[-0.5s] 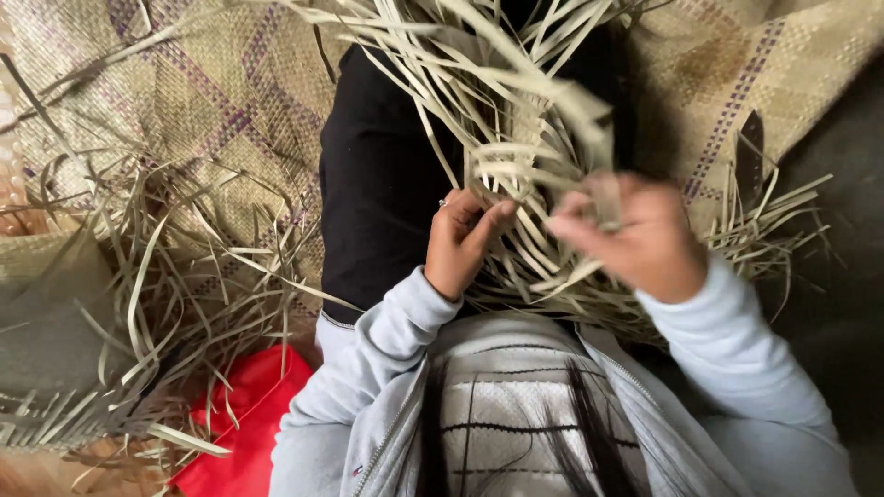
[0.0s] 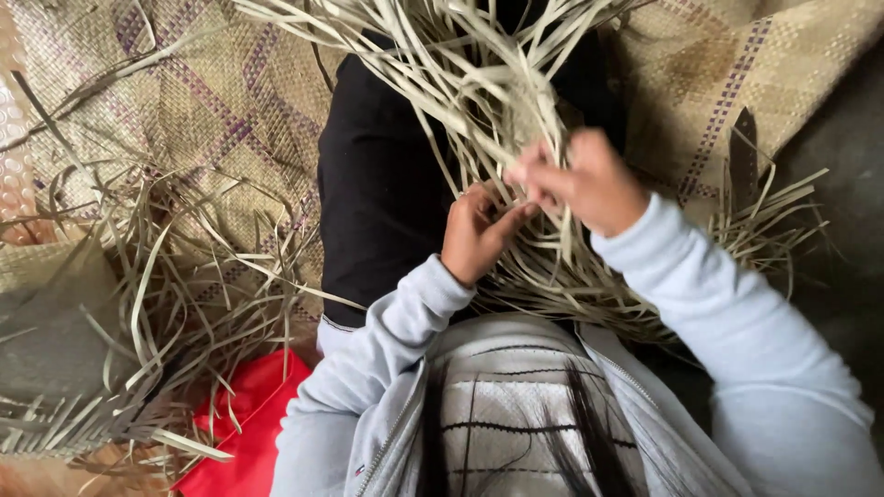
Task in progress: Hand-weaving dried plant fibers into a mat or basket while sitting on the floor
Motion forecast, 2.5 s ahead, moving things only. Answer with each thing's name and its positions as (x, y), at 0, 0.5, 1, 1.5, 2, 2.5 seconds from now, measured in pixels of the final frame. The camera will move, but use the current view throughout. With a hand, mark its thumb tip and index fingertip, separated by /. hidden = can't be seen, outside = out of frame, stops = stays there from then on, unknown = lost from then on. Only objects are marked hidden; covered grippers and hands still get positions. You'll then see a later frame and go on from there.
left hand: (530, 207)/(513, 207) (530, 199)/(504, 233) (515, 199)/(511, 223) (530, 201)/(521, 215) (532, 223)/(522, 209) (525, 198)/(526, 209)
right hand: (520, 170)/(530, 184) (514, 174)/(538, 191) (524, 200)/(538, 200) (582, 215)/(599, 222) (530, 174)/(552, 206) (542, 167)/(555, 174)

